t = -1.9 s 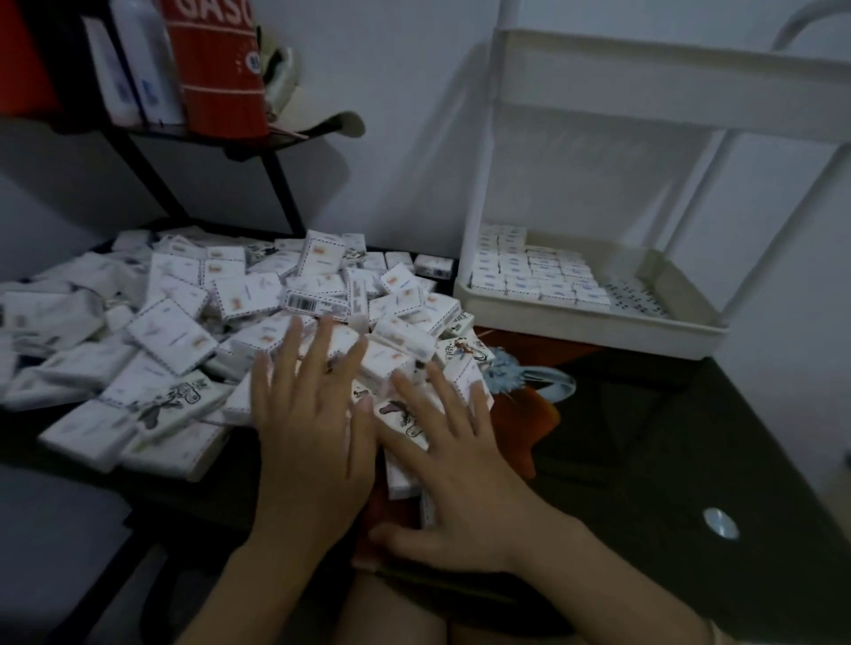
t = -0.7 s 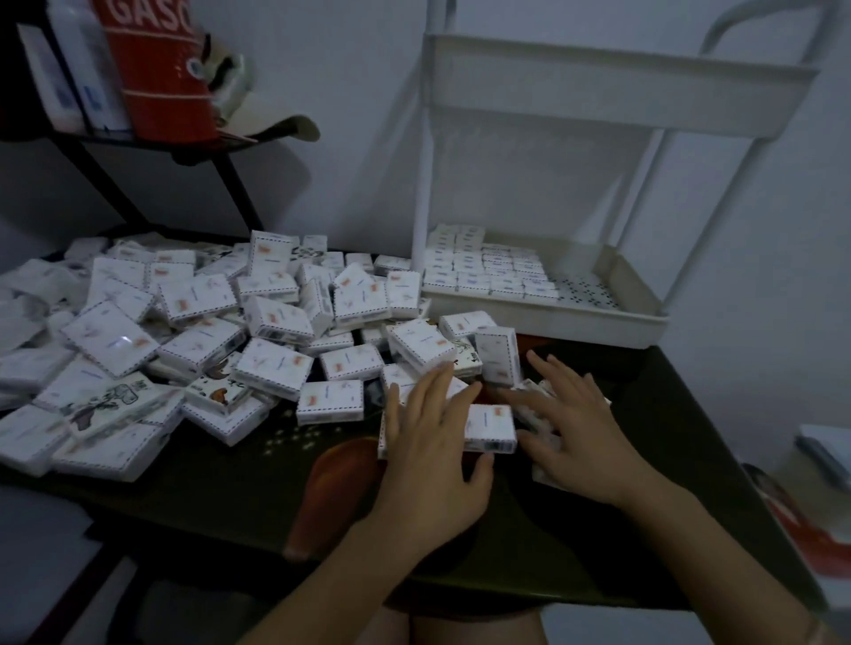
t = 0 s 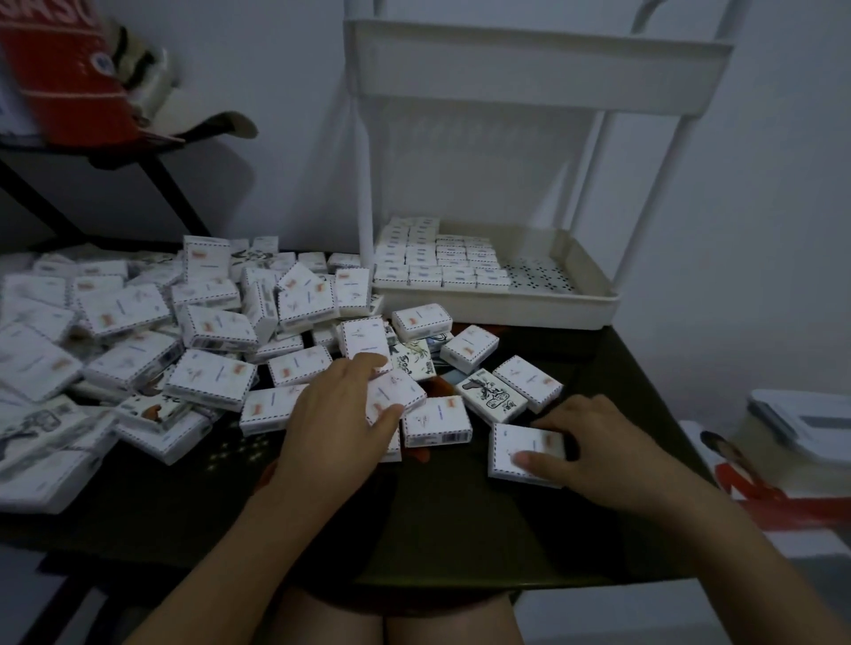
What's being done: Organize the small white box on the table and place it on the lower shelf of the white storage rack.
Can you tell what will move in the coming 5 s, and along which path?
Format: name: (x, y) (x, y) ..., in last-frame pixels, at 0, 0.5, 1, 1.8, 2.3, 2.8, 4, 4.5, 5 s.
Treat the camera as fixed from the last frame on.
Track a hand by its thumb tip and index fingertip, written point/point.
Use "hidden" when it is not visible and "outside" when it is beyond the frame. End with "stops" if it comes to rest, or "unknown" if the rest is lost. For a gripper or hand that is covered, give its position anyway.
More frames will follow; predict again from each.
small white box: (395, 394) (411, 367) (429, 239) (454, 230) (455, 238) hidden hidden hidden hidden
small white box: (525, 453) (525, 381) (521, 257) (485, 223) (473, 238) hidden hidden hidden hidden
small white box: (422, 321) (422, 321) (422, 321) (422, 321) (422, 321) (422, 321) (454, 237) (459, 204) (449, 233)
small white box: (528, 382) (528, 382) (528, 382) (528, 382) (528, 382) (528, 382) (525, 279) (502, 204) (478, 231)
left hand: (401, 397)/(385, 349) (424, 382)/(419, 323) (416, 239)/(441, 217) (457, 223)/(449, 220) (447, 230)/(459, 217) (434, 294)/(427, 295) (453, 234)/(452, 204) (473, 186)/(446, 187) (472, 222)/(443, 226)
right hand: (512, 456)/(522, 416) (519, 378)/(515, 352) (531, 250)/(527, 217) (476, 216)/(488, 218) (476, 224)/(481, 209) (521, 302)/(511, 297) (535, 263)/(522, 256) (489, 203)/(499, 200) (467, 223)/(477, 235)

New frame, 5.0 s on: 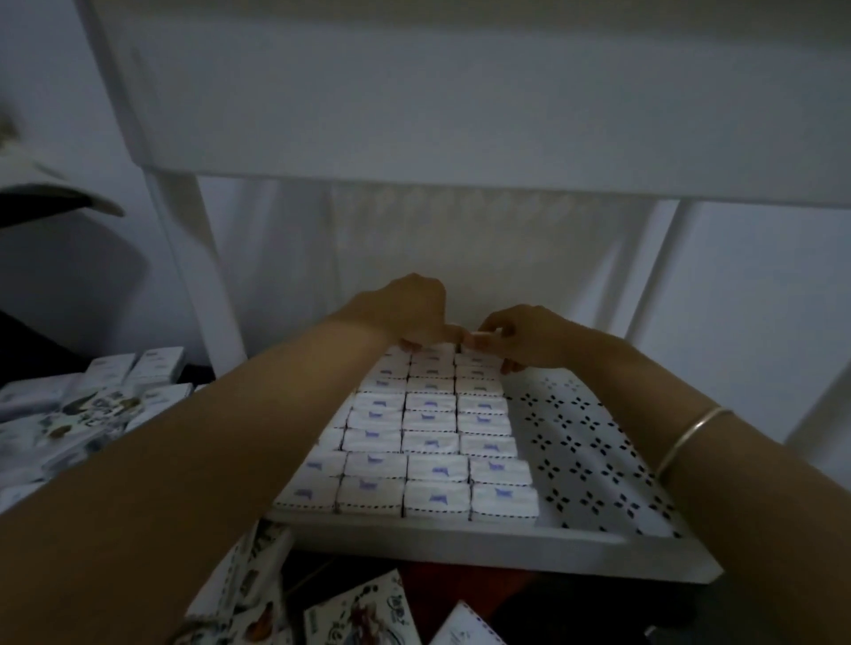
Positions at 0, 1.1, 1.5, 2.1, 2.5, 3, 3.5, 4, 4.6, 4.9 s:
small white box: outside outside outside outside (408, 436) (450, 291) (451, 326) (441, 353) hidden hidden
small white box: (465, 628) (465, 628) (456, 624) (522, 623) (536, 478) (500, 305) (486, 324) (474, 341) hidden hidden
left hand: (469, 333)/(424, 338) (341, 568)/(359, 585) outside outside (413, 500)/(428, 425) (449, 291)/(457, 269) (441, 328)/(455, 301) (426, 357)/(456, 336) outside/(221, 642) outside
right hand: (461, 336)/(478, 348) (462, 413)/(461, 409) outside/(490, 608) outside/(516, 620) (549, 506)/(560, 473) (506, 304)/(521, 290) (495, 333)/(480, 308) (485, 329)/(482, 303) outside outside

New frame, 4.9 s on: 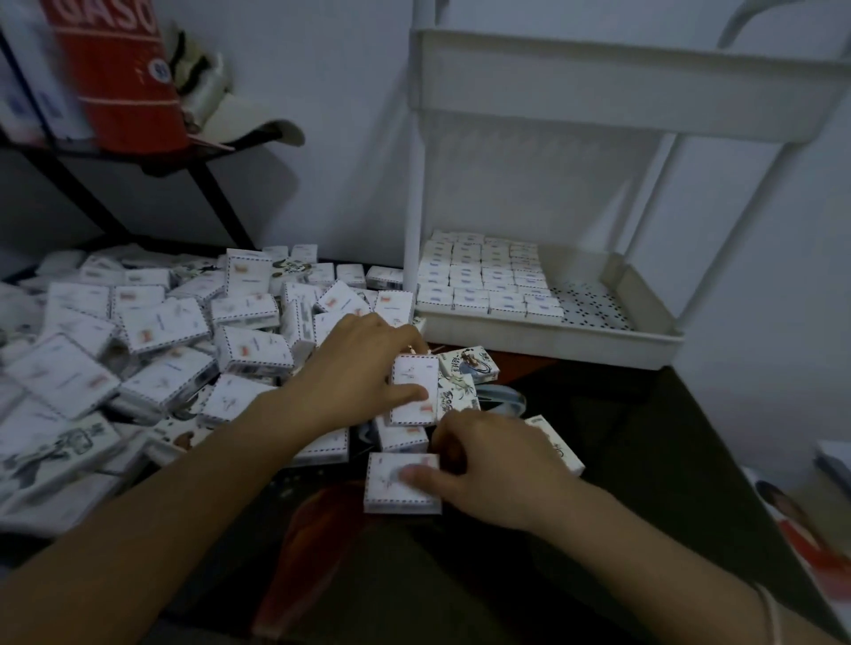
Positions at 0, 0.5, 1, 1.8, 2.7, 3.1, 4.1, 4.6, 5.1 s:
small white box: (414, 388) (429, 355) (534, 281) (504, 196) (498, 202) (498, 218) hidden hidden hidden
small white box: (403, 483) (468, 439) (561, 336) (561, 227) (505, 242) (511, 244) (533, 227) (539, 230) (525, 246)
left hand: (430, 390)/(430, 347) (438, 350)/(443, 311) (530, 267)/(520, 257) (498, 210)/(501, 201) (486, 203)/(491, 193) (490, 229)/(493, 223) (506, 240)/(513, 232) (518, 249)/(524, 241) (517, 251)/(520, 239)
right hand: (399, 469)/(429, 446) (471, 418)/(467, 401) (571, 311)/(562, 284) (558, 212)/(563, 205) (515, 213)/(502, 240) (520, 215)/(507, 238) (553, 208)/(528, 225) (520, 229)/(536, 225) (542, 223)/(537, 244)

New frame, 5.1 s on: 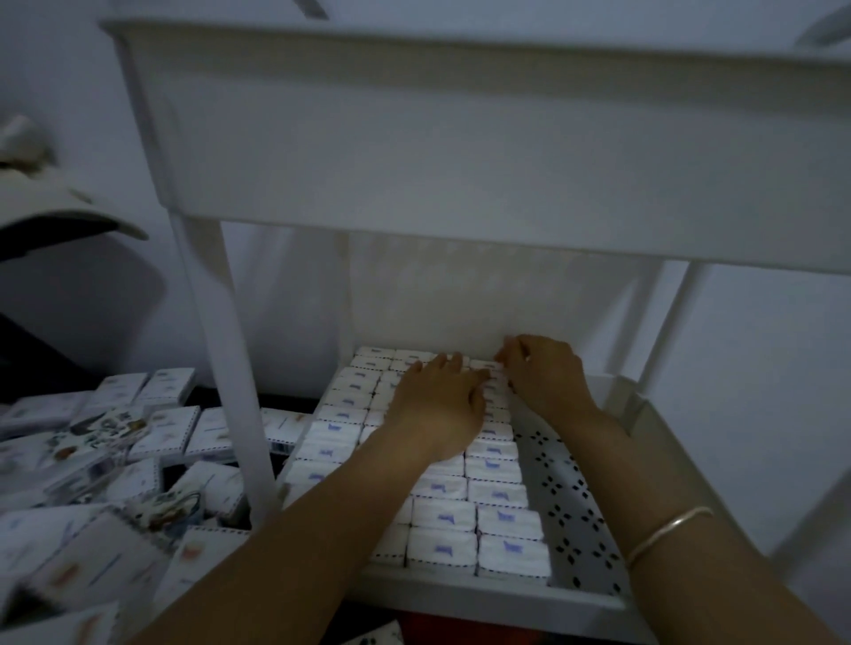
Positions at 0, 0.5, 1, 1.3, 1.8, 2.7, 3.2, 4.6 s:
small white box: hidden hidden outside outside outside (524, 593) (573, 540) (583, 565)
small white box: hidden outside outside outside outside outside (688, 539) (659, 576)
left hand: (476, 384)/(483, 358) (424, 458)/(448, 410) outside outside outside (516, 564)/(559, 501) (577, 543)/(578, 492) outside
right hand: (512, 337)/(509, 364) (474, 436)/(458, 413) outside outside outside outside (681, 534)/(698, 503) (176, 615)/(211, 514)

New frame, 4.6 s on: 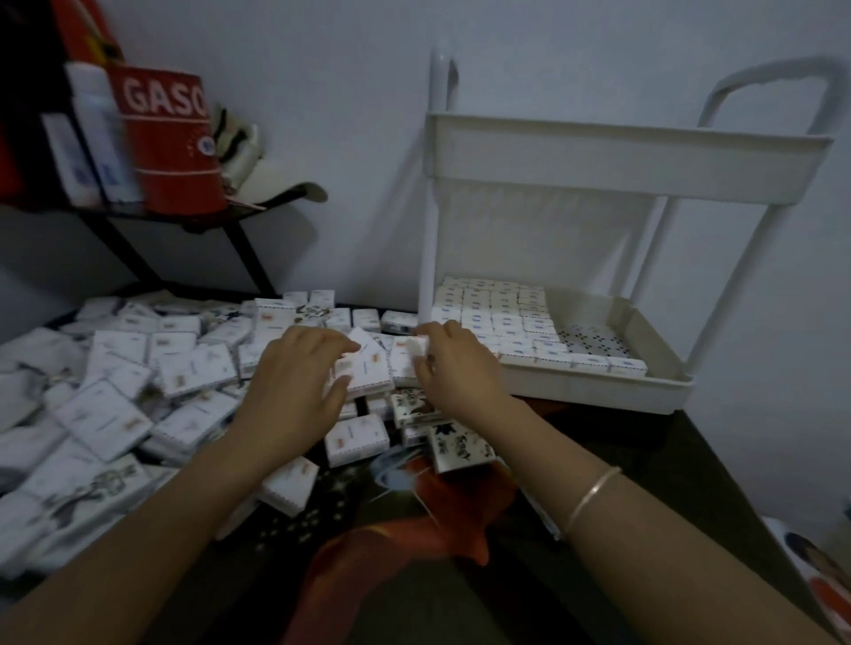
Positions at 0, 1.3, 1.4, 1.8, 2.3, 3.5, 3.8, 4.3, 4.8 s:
small white box: (366, 368) (567, 326) (586, 312) (593, 307) (584, 349) stops
small white box: (408, 359) (628, 339) (633, 328) (648, 321) (617, 349) hidden hidden hidden hidden
small white box: (320, 369) (320, 369) (320, 369) (320, 369) (320, 369) (318, 370) (327, 368) (394, 346) (580, 339)
small white box: (360, 348) (360, 348) (360, 348) (360, 348) (360, 348) (362, 353) (357, 346) (486, 337) (634, 378)
left hand: (344, 380)/(352, 350) (598, 351)/(570, 316) (621, 326)/(591, 308) (597, 316)/(598, 308) (583, 349)/(588, 340) (321, 369)/(319, 336) (337, 379)/(337, 323) (423, 367)/(408, 313) (612, 309)/(559, 340)
right hand: (414, 352)/(416, 322) (636, 315)/(632, 308) (641, 311)/(643, 312) (639, 323)/(651, 305) (613, 348)/(612, 334) (383, 358)/(372, 322) (358, 354)/(361, 306) (475, 333)/(482, 307) (607, 344)/(608, 346)

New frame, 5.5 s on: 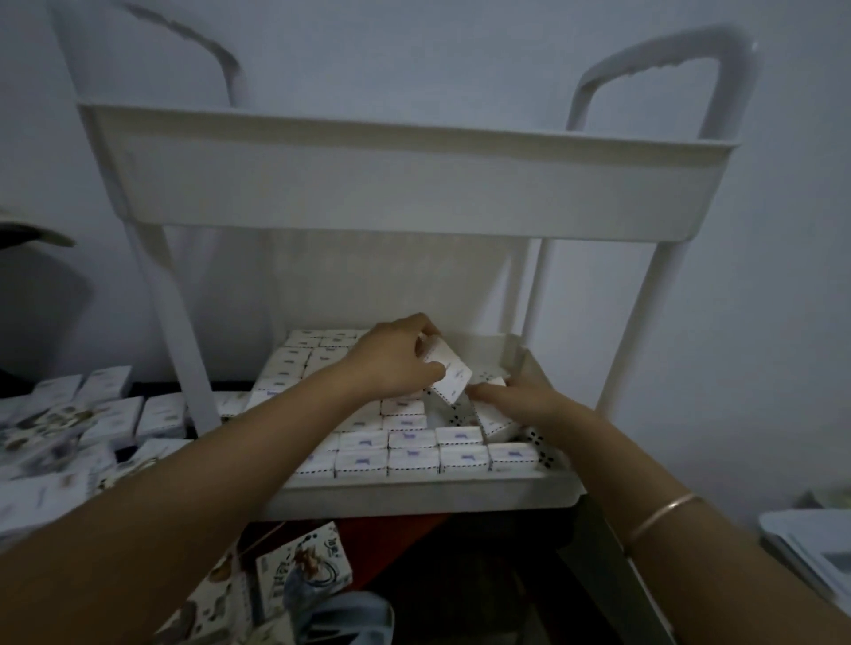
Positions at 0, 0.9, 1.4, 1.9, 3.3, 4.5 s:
small white box: (445, 368) (449, 406) (464, 423) (454, 422) hidden hidden
small white box: (493, 408) (517, 398) (510, 388) (493, 405) hidden hidden
small white box: hidden hidden hidden hidden outside (285, 553)
small white box: hidden hidden hidden hidden outside (405, 614)
left hand: (438, 363)/(440, 334) (443, 410)/(466, 382) (462, 426)/(479, 403) (451, 418)/(469, 402) outside (300, 512)/(332, 439)
right hand: (462, 387)/(466, 383) (503, 356)/(500, 385) (493, 355)/(508, 366) (498, 374)/(485, 376) outside/(63, 632) (396, 592)/(369, 552)

